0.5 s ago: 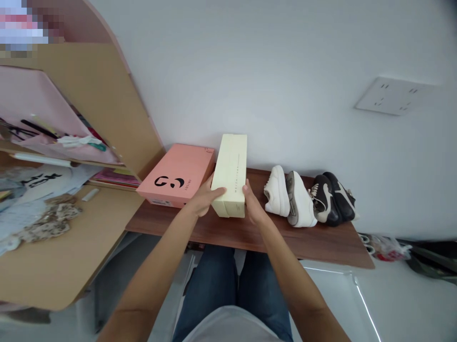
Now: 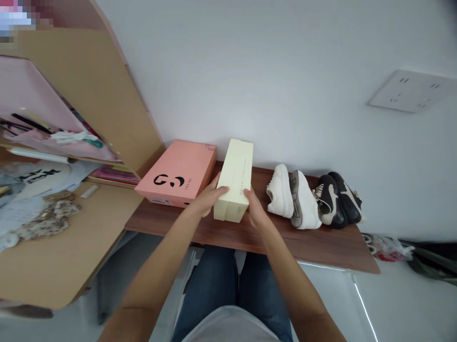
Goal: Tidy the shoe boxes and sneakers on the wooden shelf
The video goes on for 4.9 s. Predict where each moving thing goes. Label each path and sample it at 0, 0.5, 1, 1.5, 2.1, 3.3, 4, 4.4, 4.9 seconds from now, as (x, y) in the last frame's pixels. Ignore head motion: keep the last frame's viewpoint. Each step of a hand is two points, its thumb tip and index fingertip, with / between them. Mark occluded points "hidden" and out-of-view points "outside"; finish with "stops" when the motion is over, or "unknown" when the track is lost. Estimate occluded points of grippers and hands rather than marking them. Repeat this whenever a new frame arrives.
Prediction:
cream shoe box: (234, 180) (240, 179) (248, 182) (242, 179) (239, 182) stops
left hand: (231, 188)/(229, 171) (223, 190)/(227, 191) (225, 196)/(229, 197) (222, 196)/(217, 185) (222, 197)/(217, 186) (221, 191)/(218, 184) (250, 236)/(248, 226) (286, 222)/(270, 202) (291, 213)/(277, 199)
right hand: (245, 189)/(242, 180) (255, 191)/(257, 179) (272, 198)/(271, 188) (262, 200)/(255, 197) (255, 201)/(251, 199) (254, 196)/(251, 195) (326, 239)/(320, 229) (320, 230)/(324, 222) (301, 225)/(308, 216)

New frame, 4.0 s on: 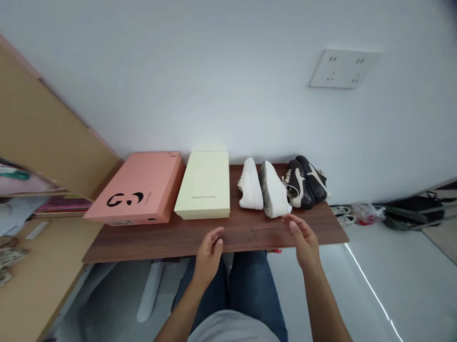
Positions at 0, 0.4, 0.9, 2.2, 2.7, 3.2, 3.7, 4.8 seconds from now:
white sneaker: (250, 185) (250, 185) (253, 181) (246, 177) (247, 177) (247, 178) (248, 178) (248, 184)
white sneaker: (274, 190) (274, 190) (274, 188) (268, 178) (268, 178) (267, 179) (269, 181) (268, 183)
left hand: (219, 240)/(219, 229) (257, 217)/(241, 199) (262, 206)/(248, 195) (256, 202)/(257, 193) (256, 203)/(257, 194) (256, 203)/(257, 194) (267, 202)/(266, 191) (311, 203)/(309, 193)
right hand: (292, 225)/(288, 216) (289, 216)/(295, 207) (272, 216)/(280, 205) (267, 205)/(269, 194) (267, 205)/(268, 193) (267, 207)/(268, 195) (275, 197)/(277, 188) (315, 194)/(320, 190)

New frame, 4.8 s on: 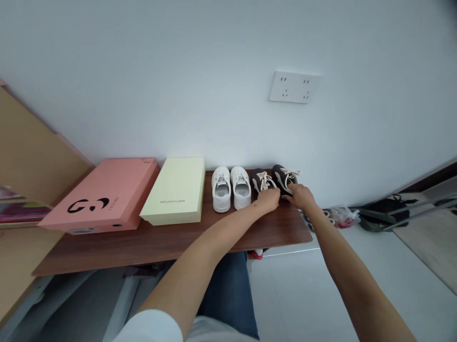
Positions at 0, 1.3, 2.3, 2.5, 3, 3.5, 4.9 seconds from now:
pink shoe box: (104, 195) (104, 195) (104, 195) (104, 195) (106, 196) (74, 198) (109, 195)
left hand: (278, 206)/(277, 196) (267, 192)/(268, 183) (126, 284)/(133, 279) (93, 254)/(92, 249) (56, 218)/(69, 222) (54, 216)/outside unknown
right hand: (284, 197)/(288, 194) (274, 190)/(275, 185) (154, 323)/(153, 314) (136, 333)/(135, 321) (112, 208)/(133, 203) (106, 240)/(118, 233) (193, 202)/(200, 196)

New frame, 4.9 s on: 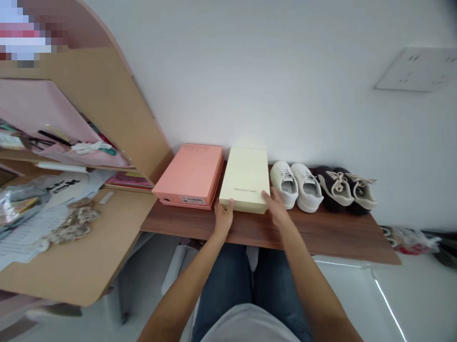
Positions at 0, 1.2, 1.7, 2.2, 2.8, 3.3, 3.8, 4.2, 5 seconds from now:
white sneaker: (306, 187) (306, 187) (309, 184) (315, 193) stops
black sneaker with cream stripe: (358, 192) (358, 192) (358, 192) (358, 192) (363, 188) (367, 183) (363, 186) (360, 188) (360, 188)
right hand: (265, 193)/(267, 188) (296, 221)/(289, 218) (313, 199)/(316, 200) (329, 210)/(325, 208) (363, 204)/(375, 200) (388, 198)/(377, 199) unknown

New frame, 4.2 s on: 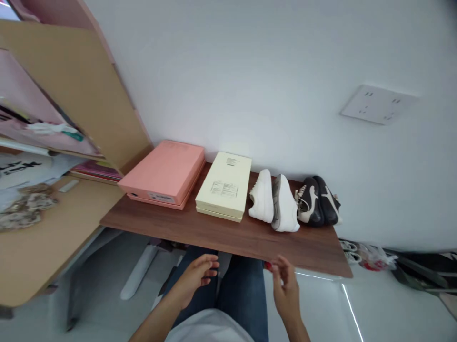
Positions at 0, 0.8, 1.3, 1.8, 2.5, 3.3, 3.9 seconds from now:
left hand: (215, 263)/(217, 262) (119, 225)/(125, 231) (117, 174)/(126, 178) (128, 168)/(140, 173) (138, 171)/(146, 175) stops
right hand: (276, 271)/(278, 258) (176, 246)/(180, 227) (170, 182)/(184, 178) (173, 180)/(188, 179) (177, 182)/(186, 183) (177, 181)/(181, 184) (178, 181)/(179, 184)

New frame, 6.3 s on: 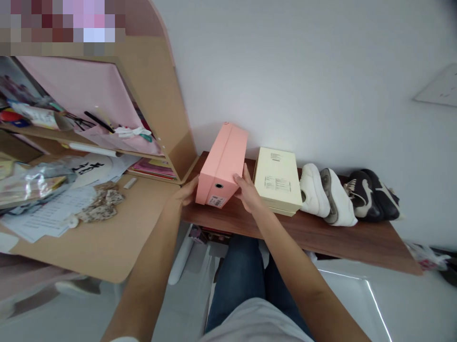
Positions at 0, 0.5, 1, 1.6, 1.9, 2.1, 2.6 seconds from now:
pink shoe box: (223, 165) (218, 167) (210, 166) (211, 169) (211, 168) (212, 169) (218, 168)
right hand: (235, 174)/(242, 161) (239, 183)/(243, 171) (228, 184)/(226, 179) (231, 187)/(227, 182) (231, 186)/(227, 181) (230, 186)/(227, 180) (239, 182)/(241, 169)

